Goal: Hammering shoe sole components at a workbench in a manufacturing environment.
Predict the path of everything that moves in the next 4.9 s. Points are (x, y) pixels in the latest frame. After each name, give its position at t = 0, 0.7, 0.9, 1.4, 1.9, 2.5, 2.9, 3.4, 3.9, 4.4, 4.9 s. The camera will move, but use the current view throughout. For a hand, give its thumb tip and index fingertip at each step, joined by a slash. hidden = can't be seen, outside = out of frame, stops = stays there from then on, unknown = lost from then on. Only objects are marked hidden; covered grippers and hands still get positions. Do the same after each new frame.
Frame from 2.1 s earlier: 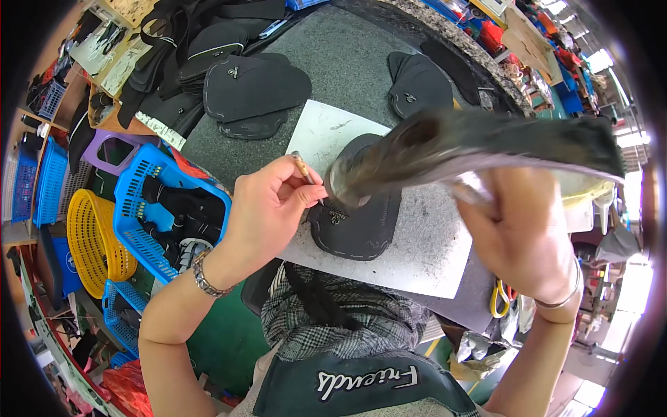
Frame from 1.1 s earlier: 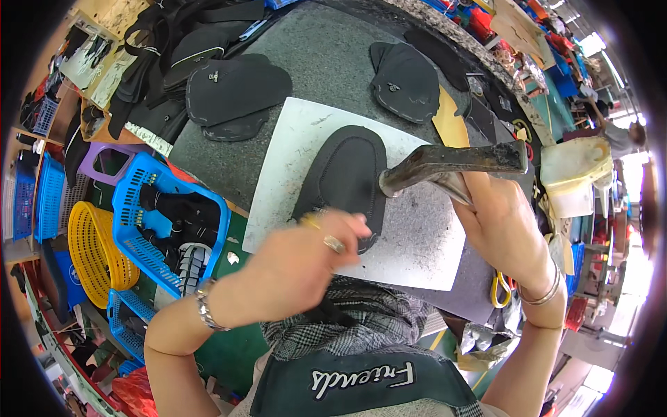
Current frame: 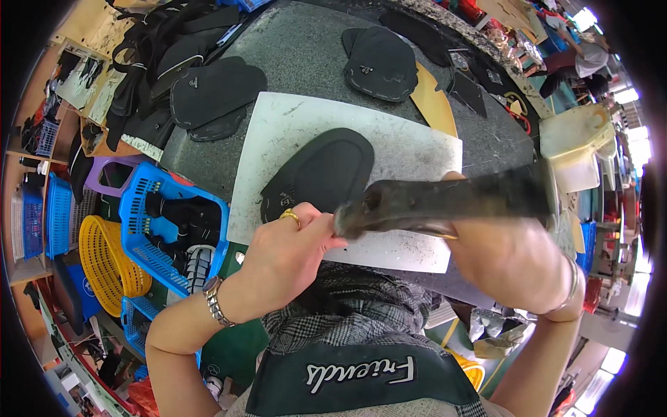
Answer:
metal cobbler's hammer: (432, 205) (467, 193) (459, 192) (475, 171) (445, 199) (444, 180) (441, 159) (450, 154) (444, 170) (486, 140) (387, 197)
thin metal hole punch: (311, 203) (313, 190) (314, 186) (317, 182) (319, 177) (329, 173) (336, 170) (167, 195) (382, 91) (318, 255) (233, 218)
black shoe upper piece: (318, 182) (318, 182) (318, 182) (318, 182) (318, 182) (318, 182) (318, 182) (265, 142) (227, 77) stops
black shoe upper piece: (381, 65) (381, 65) (381, 65) (381, 65) (381, 65) (381, 65) (381, 65) (381, 65) (383, 67) (329, 177) (332, 185)
left hand: (327, 234)/(326, 227) (328, 220)/(327, 216) (332, 207)/(329, 203) (337, 206)/(332, 199) (337, 205)/(335, 198) (347, 203)/(343, 194) (339, 180)/(335, 177) (211, 178)/(203, 189) (371, 106)/(377, 74) (306, 264)/(310, 234) (260, 221)/(264, 209)
right hand: (447, 226)/(442, 201) (471, 226)/(455, 192) (466, 230)/(451, 196) (474, 218)/(463, 175) (466, 221)/(448, 197) (468, 211)/(456, 177) (470, 198)/(463, 173) (454, 185)/(458, 160) (447, 198)/(453, 174) (469, 163)/(471, 155) (405, 207)/(396, 190)

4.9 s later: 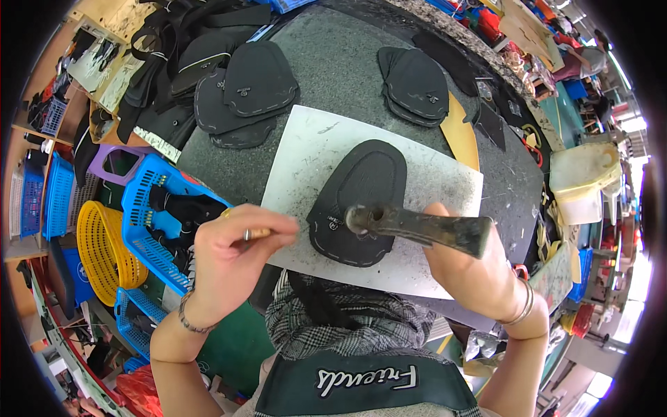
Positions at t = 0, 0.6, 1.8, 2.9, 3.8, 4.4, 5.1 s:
metal cobbler's hammer: (415, 226) (415, 221) (461, 145) (488, 95) (460, 130) (465, 153) (434, 206)
thin metal hole punch: (258, 232) (309, 209) (303, 179) (306, 171) (308, 156) (360, 262) (295, 175)
left hand: (285, 237)/(292, 227) (315, 218)/(314, 210) (316, 195)/(310, 193) (322, 183)/(319, 182) (324, 173)/(323, 168) (353, 241)/(353, 242) (310, 193)/(313, 187)
right hand: (430, 237)/(425, 221) (437, 241)/(425, 217) (453, 198)/(451, 156) (481, 141)/(496, 90) (465, 171)/(460, 129) (468, 196)/(471, 165) (450, 224)/(445, 197)

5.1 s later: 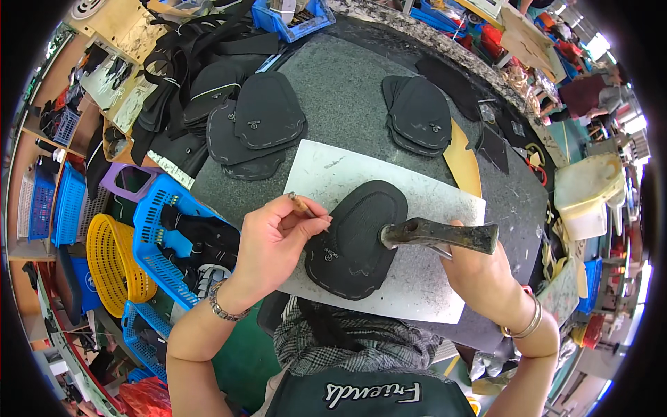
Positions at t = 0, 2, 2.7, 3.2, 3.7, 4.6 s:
metal cobbler's hammer: (436, 235) (463, 280) (475, 274) (506, 247) (515, 243) (512, 229)
thin metal hole punch: (303, 206) (360, 259) (366, 252) hidden hidden (359, 223)
left hand: (317, 224)/(320, 218) (362, 275)/(363, 272) (370, 265)/(373, 259) (362, 257)/(367, 249) (364, 249)/(368, 239) (370, 243)/(375, 239)
right hand: (452, 252)/(446, 227) (467, 287)/(458, 273) (469, 279)/(460, 265) (468, 275)/(459, 259) (498, 260)/(499, 234) (485, 263)/(483, 242)

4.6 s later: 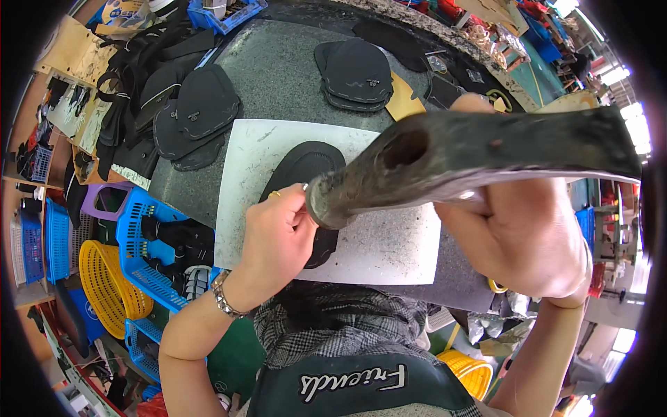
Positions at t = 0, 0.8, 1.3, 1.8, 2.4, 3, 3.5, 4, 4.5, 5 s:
metal cobbler's hammer: (459, 158) (427, 174) (431, 180) (333, 216) (364, 211) (381, 200) (369, 191) (417, 153) (374, 224) (371, 195)
thin metal hole punch: (306, 189) (300, 231) (210, 209) (197, 218) (261, 227) (256, 211) (264, 206) (268, 218) (281, 224) (285, 213)
black shoe upper piece: (303, 179) (303, 179) (262, 180) (266, 189) stops
left hand: (321, 209)/(326, 203) (297, 242)/(282, 209) (241, 212)/(229, 204) (223, 236)/(196, 209) (268, 242)/(275, 233) (276, 228)/(271, 222) (277, 223)/(278, 218) (285, 233)/(281, 230) (285, 236)/(288, 231) (291, 238)/(292, 229)
right hand: (436, 205)/(420, 177) (438, 196)/(428, 160) (430, 200)/(432, 180) (351, 209)/(349, 206) (369, 217)/(363, 206) (382, 216)/(356, 194) (359, 214)/(334, 190) (401, 195)/(388, 152) (379, 218)/(364, 206) (367, 224)/(340, 192)

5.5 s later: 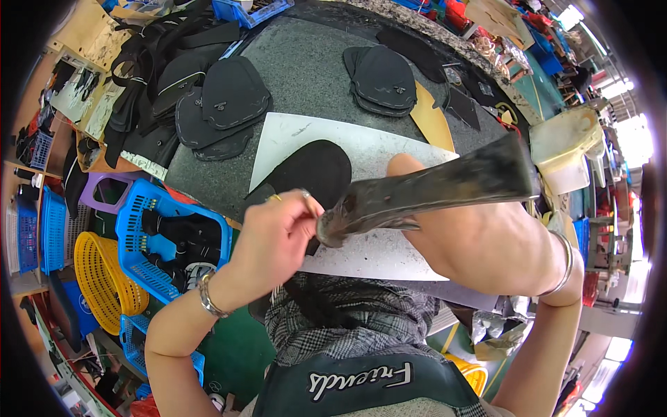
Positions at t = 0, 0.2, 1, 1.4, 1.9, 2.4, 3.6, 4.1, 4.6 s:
metal cobbler's hammer: (417, 194) (446, 156) (421, 178) (429, 164) (451, 99) (439, 95) (413, 118) (422, 63) (403, 97)
thin metal hole punch: (311, 202) (311, 200) (311, 189) (311, 184) hidden hidden (325, 159) hidden hidden
left hand: (316, 222)/(317, 217) (312, 222)/(313, 219) (328, 211)/(329, 204) (325, 206)/(323, 194) (323, 194)/(321, 188) (329, 194)/(325, 187) (332, 179)/(329, 172) (329, 171)/(325, 164) (334, 171)/(330, 165)
right hand: (414, 220)/(396, 197) (422, 204)/(410, 169) (425, 206)/(402, 170) (429, 192)/(408, 157) (445, 141)/(426, 103) (430, 153)/(408, 118) (433, 150)/(409, 126) (430, 133)/(404, 103) (423, 132)/(392, 97)

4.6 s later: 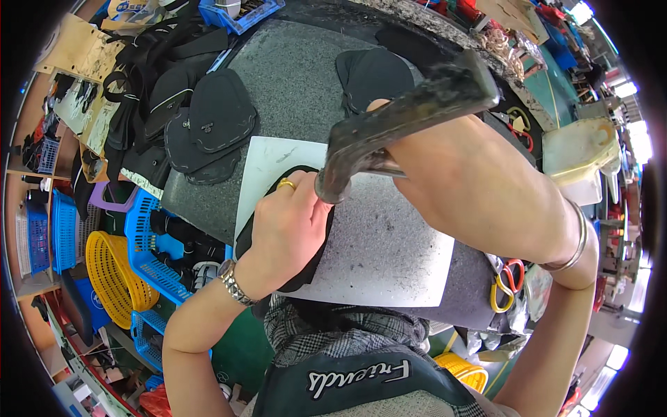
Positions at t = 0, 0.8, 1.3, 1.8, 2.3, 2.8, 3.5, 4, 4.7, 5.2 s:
metal cobbler's hammer: (396, 125) (392, 44) (404, 45) (395, 174) (385, 210) (407, 209) (424, 175) (403, 191) (422, 79) (418, 178)
thin metal hole punch: hidden (315, 167) (311, 165) (277, 242) (279, 226) (289, 217) (289, 203) (289, 200) (300, 196) (254, 267)
black shoe upper piece: (289, 224) (289, 224) (289, 224) (294, 232) (275, 252) (269, 253) (269, 253) (269, 253) (269, 253) (266, 243)
left hand: (327, 193)/(321, 188) (325, 179)/(318, 177) (323, 175)/(317, 170) (292, 240)/(291, 237) (300, 238)/(302, 225) (313, 230)/(312, 221) (311, 217)/(308, 213) (312, 214)/(312, 207) (314, 209)/(309, 204) (279, 247)/(268, 246)
right hand: (417, 165)/(383, 126) (399, 115)/(380, 83) (414, 130)/(387, 93) (405, 192)/(392, 165) (392, 223)/(387, 207) (409, 238)/(411, 209) (441, 229)/(429, 197) (445, 228)/(423, 195) (431, 178)/(423, 120) (429, 217)/(429, 192)

